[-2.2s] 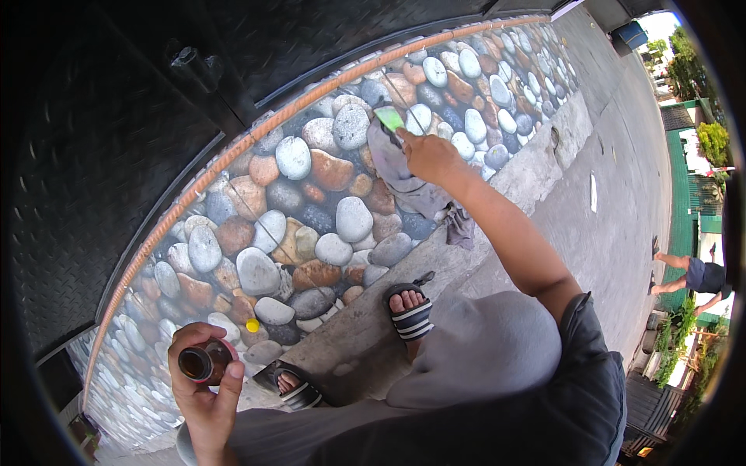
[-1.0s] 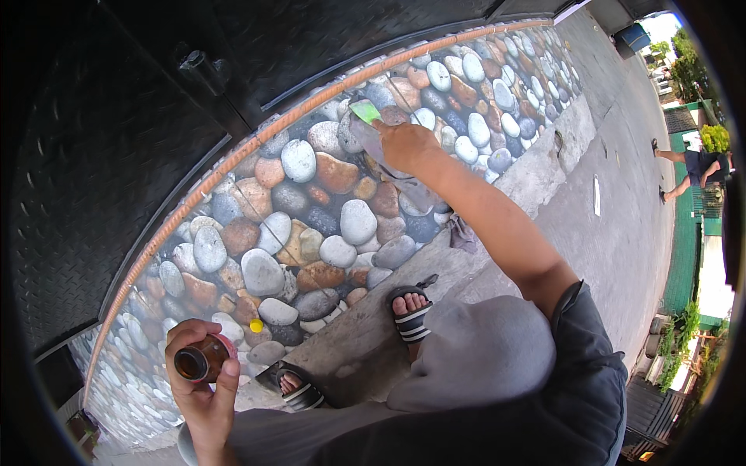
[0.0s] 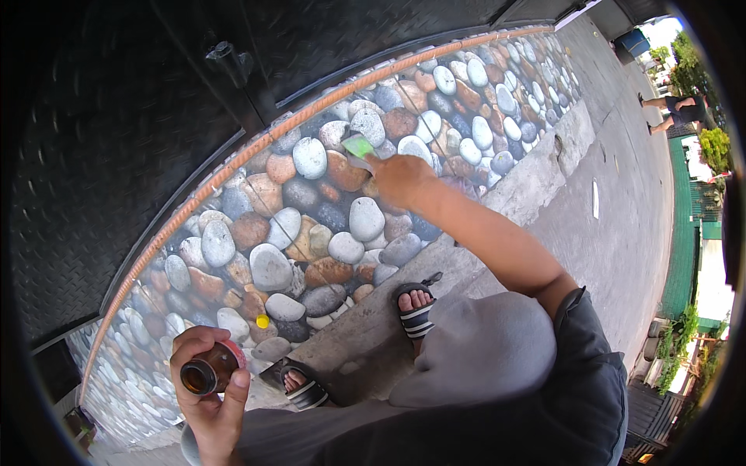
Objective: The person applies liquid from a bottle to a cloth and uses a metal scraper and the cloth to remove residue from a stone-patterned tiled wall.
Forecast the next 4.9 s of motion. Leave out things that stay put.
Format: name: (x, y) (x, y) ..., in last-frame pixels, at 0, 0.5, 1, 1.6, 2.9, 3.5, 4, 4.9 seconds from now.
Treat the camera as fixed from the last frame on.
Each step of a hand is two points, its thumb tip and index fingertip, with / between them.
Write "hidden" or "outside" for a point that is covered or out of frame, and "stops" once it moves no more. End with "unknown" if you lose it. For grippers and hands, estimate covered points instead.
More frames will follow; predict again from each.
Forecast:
brown glass bottle with red label: (212, 368) (209, 377) (219, 370) (196, 386) outside (380, 118) (362, 170) (365, 182)
metal scraper with green label: (362, 149) (402, 120) (417, 134) (393, 145) (437, 108) (446, 137) (414, 121) (424, 87)
stained gray-purple cloth: (425, 181) (427, 189) (443, 201) (458, 198) (419, 191) (432, 165) (426, 177) (441, 161)
left hand: (247, 374)/(207, 340) (244, 382)/(206, 346) (253, 380)/(218, 339) (221, 386)/(188, 339) (550, 25)/outside (399, 135)/(385, 104) (381, 179)/(367, 155) (381, 189)/(370, 164)
right hand: (386, 180)/(372, 156) (418, 151)/(410, 128) (417, 164)/(414, 152) (390, 175)/(392, 163) (445, 137)/(439, 117) (466, 170)/(456, 154) (425, 150)/(420, 134) (434, 115)/(429, 103)

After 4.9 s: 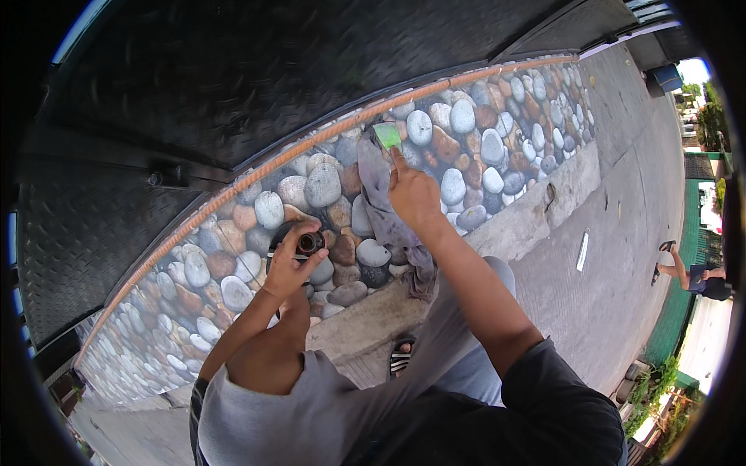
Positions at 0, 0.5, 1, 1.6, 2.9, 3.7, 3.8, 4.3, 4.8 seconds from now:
metal scraper with green label: (389, 139) (383, 135) (406, 127) (390, 143) (406, 126) (386, 140) (384, 141) (379, 142) (378, 140)
stained gray-purple cloth: (392, 223) (401, 223) (408, 213) (403, 222) (408, 222) (407, 233) stops
right hand: (393, 173)/(395, 155) (383, 166)/(384, 148) (408, 155)/(414, 133) (403, 165)/(412, 164) (401, 149)/(411, 150) (394, 169)/(398, 147) (392, 169)/(394, 148) stops

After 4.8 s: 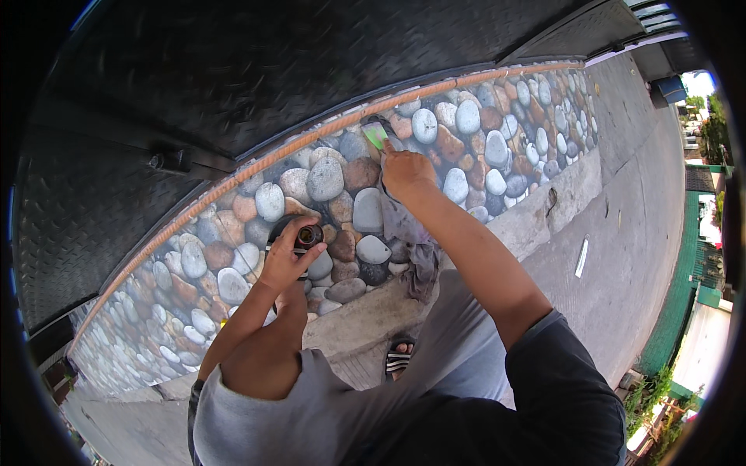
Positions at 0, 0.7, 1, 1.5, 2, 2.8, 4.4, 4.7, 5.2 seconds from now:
metal scraper with green label: (378, 139) (375, 145) (381, 143) (378, 146) (370, 146) (377, 140) (376, 147) (402, 130) (419, 157)
right hand: (395, 167)/(391, 143) (390, 166)/(387, 143) (397, 167)/(394, 141) (392, 167)/(388, 143) (390, 173)/(385, 147) (393, 164)/(386, 140) (400, 168)/(394, 142) (413, 160)/(412, 135) (432, 183)/(430, 159)

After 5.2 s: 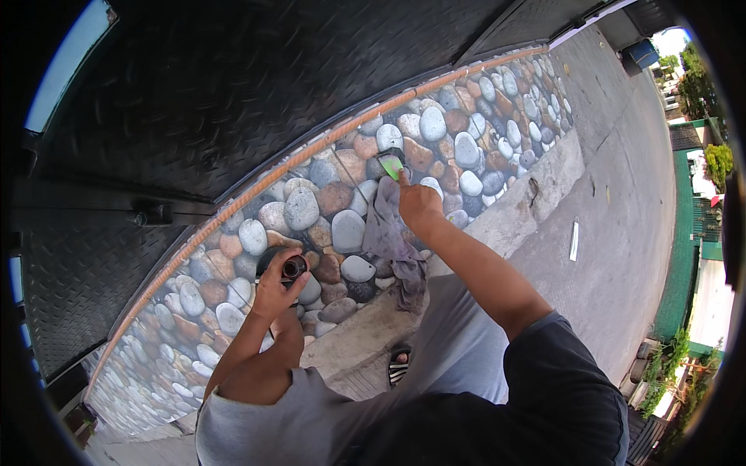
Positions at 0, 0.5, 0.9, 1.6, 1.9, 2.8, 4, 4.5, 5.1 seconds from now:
metal scraper with green label: (394, 169) (396, 156) (403, 164) (399, 152) (397, 154) (396, 152) (419, 165) (413, 157) (402, 154)
right hand: (410, 193)/(406, 170) (413, 182)/(408, 159) (417, 182)/(414, 163) (410, 180)/(410, 162) (411, 176)/(409, 160) (405, 173)/(405, 161) (416, 181)/(418, 186) (415, 172)/(417, 177) (407, 170)/(410, 175)

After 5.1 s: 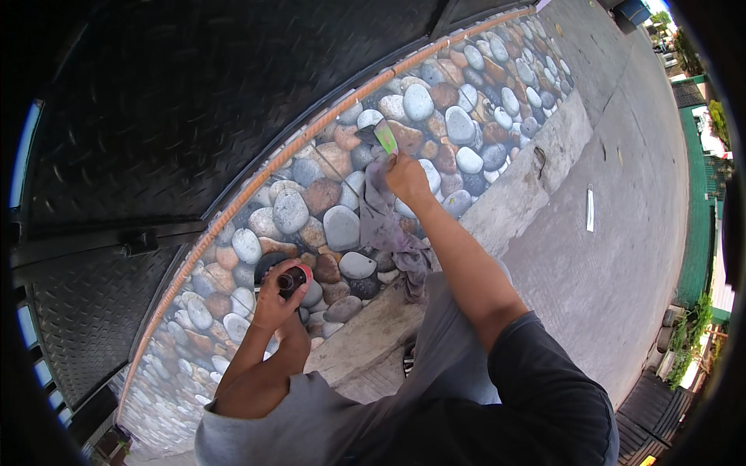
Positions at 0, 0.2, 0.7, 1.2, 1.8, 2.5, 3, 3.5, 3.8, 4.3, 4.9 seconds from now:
metal scraper with green label: (387, 140) (390, 137) (384, 139) (378, 137) (375, 141) (371, 161) (376, 141) (375, 140) (379, 135) (373, 140) (379, 135)
right hand: (395, 155)/(400, 160) (395, 152)/(400, 157) (392, 161)/(399, 155) (388, 168)/(388, 142) (383, 161)/(386, 141) (383, 175)/(383, 162) (386, 158)/(388, 146) (384, 152)/(387, 142) (384, 150)/(387, 138) (382, 151)/(383, 141) (386, 151)/(389, 138)

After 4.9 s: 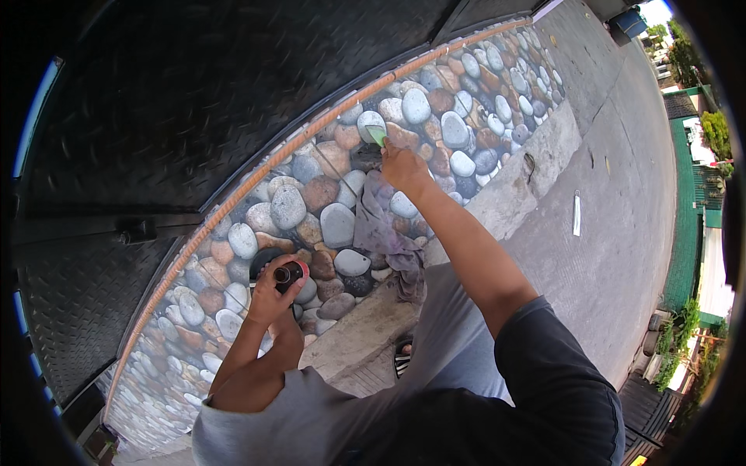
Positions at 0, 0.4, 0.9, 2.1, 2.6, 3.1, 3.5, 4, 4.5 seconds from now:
metal scraper with green label: (378, 137) (376, 138) (371, 142) (358, 112) (356, 106) (355, 108) (351, 110) (348, 129) (339, 135)
right hand: (384, 152)/(387, 141) (386, 154)/(388, 141) (380, 153)/(385, 142) (347, 119)/(351, 112) (347, 114)/(351, 107) (347, 118)/(353, 110) (343, 121)/(344, 113) (346, 139)/(338, 143) (339, 144)/(330, 153)

